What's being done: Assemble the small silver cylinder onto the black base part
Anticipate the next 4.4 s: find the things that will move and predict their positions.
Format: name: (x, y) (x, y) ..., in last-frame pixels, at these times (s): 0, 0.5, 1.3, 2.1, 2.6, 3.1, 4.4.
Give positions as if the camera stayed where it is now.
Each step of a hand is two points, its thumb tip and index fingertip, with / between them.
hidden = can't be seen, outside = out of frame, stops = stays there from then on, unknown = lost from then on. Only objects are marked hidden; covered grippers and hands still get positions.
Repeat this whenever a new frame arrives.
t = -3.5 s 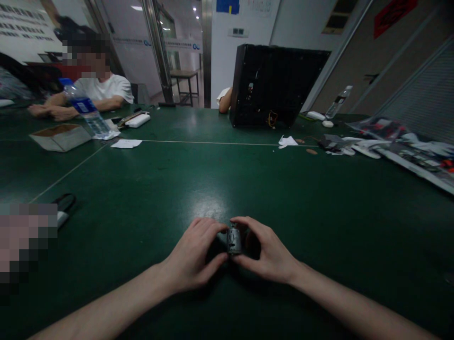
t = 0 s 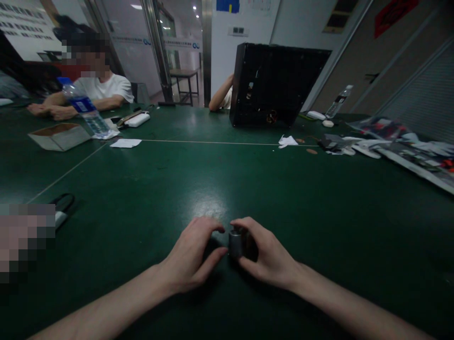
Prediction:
small dark gray cylindrical motor part: (236, 243) (228, 246) (231, 245) (236, 247) (399, 211) hidden (425, 224)
tiny metal gear: hidden hidden hidden hidden (246, 242) (246, 242) (244, 233)
left hand: (221, 249)/(226, 234) (224, 253)/(226, 244) (228, 254)/(228, 241) (227, 257)/(230, 236) (233, 260)/(233, 231) (234, 263)/(233, 233) (229, 261)/(229, 233)
right hand: (242, 256)/(231, 227) (236, 264)/(223, 242) (246, 244)/(241, 241) (231, 257)/(226, 238) (368, 214)/(372, 208) unknown

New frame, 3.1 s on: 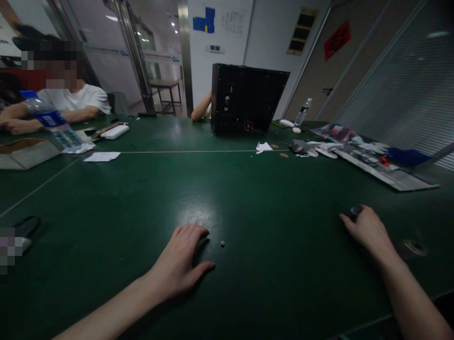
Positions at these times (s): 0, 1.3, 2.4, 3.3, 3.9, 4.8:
small dark gray cylindrical motor part: hidden (332, 210) (332, 210) (332, 210) (338, 209) (345, 207)
tiny metal gear: (223, 244) (217, 234) (219, 240) (214, 243) (268, 226) (328, 208)

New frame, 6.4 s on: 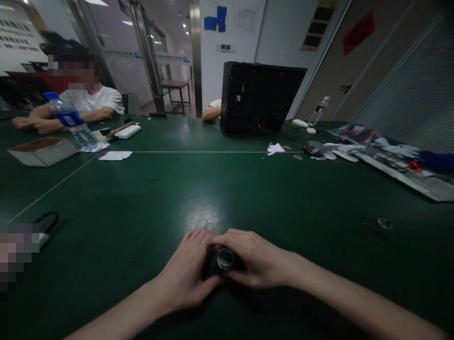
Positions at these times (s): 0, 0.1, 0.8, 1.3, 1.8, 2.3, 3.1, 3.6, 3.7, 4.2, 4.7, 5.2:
silver metal cylinder: (226, 259) (224, 260) (221, 258) (220, 258) (218, 257) (223, 246) (222, 245) (222, 246) (222, 246) (221, 250) (222, 249) (222, 246)
left hand: (222, 276)/(224, 252) (221, 275)/(222, 251) (213, 272)/(223, 253) (221, 273)/(221, 253) (219, 261)/(221, 256) (217, 258)/(218, 240) (215, 260)/(218, 232) (217, 265)/(217, 237) (218, 265)/(217, 237) (214, 267)/(217, 237) (216, 268)/(218, 234) (214, 265)/(217, 233)
right hand: (230, 277)/(207, 245) (227, 278)/(209, 240) (228, 274)/(215, 238) (226, 274)/(215, 237) (228, 279)/(214, 239) (222, 275)/(218, 230) stops

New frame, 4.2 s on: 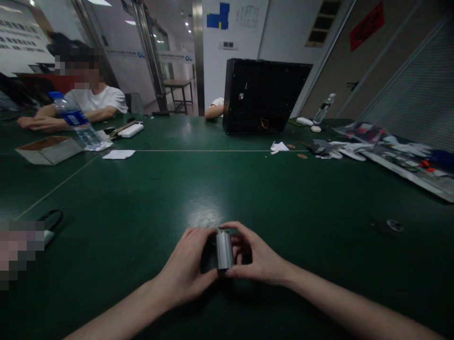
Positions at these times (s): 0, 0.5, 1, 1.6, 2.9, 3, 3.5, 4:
right hand: (227, 281)/(221, 231) (227, 280)/(221, 230) (226, 281)/(220, 229) (227, 279)/(219, 245) (226, 276)/(220, 228) stops

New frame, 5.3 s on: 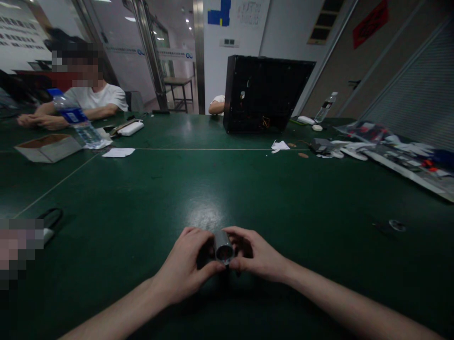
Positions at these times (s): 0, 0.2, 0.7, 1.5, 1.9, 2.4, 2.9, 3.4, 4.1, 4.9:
silver metal cylinder: (223, 246) (223, 244) (222, 252) (223, 246) (224, 246) (226, 253) (225, 249) (227, 248) (229, 251) (227, 255)
left hand: (225, 263)/(218, 253) (223, 264)/(222, 242) (217, 265)/(223, 233) (215, 264)/(220, 232) (218, 264)/(216, 234) (224, 276)/(219, 239) (215, 263)/(223, 238) (216, 266)/(222, 239) (227, 265)/(226, 246) (226, 253)/(229, 251)
right hand: (228, 268)/(218, 239) (230, 273)/(219, 228) (228, 286)/(218, 230) (225, 277)/(220, 226) (227, 267)/(218, 232) (228, 262)/(221, 239) (231, 255)/(223, 231) (231, 258)/(227, 229) (234, 265)/(221, 237) (235, 274)/(225, 233)

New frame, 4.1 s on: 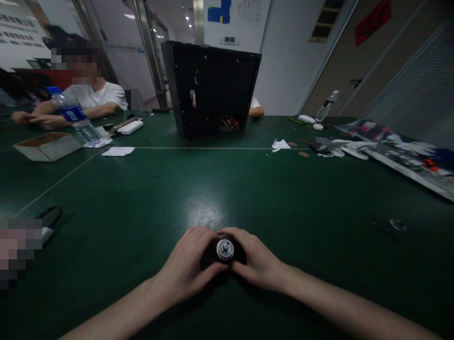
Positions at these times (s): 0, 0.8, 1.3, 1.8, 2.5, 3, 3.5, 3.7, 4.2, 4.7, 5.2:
silver metal cylinder: (225, 251) (223, 255) (223, 253) (224, 253) (222, 256) (220, 253) (225, 242) (222, 238) (218, 253) (216, 249) (217, 249)
left hand: (222, 265)/(222, 246) (221, 254)/(225, 252) (227, 262)/(222, 251) (227, 264)/(223, 249) (225, 270)/(226, 250) (223, 270)/(223, 250) (222, 268)/(223, 252) (220, 265)/(222, 251) (220, 268)/(224, 249) (216, 259)/(223, 244) (217, 261)/(222, 246)
right hand: (230, 265)/(217, 237) (230, 274)/(220, 234) (229, 276)/(222, 236) (229, 277)/(221, 236) (225, 283)/(218, 239) (220, 286)/(215, 234) (233, 250)/(219, 233) (224, 259)/(222, 223) (221, 277)/(216, 244) (223, 272)/(216, 246) (222, 257)/(217, 244)

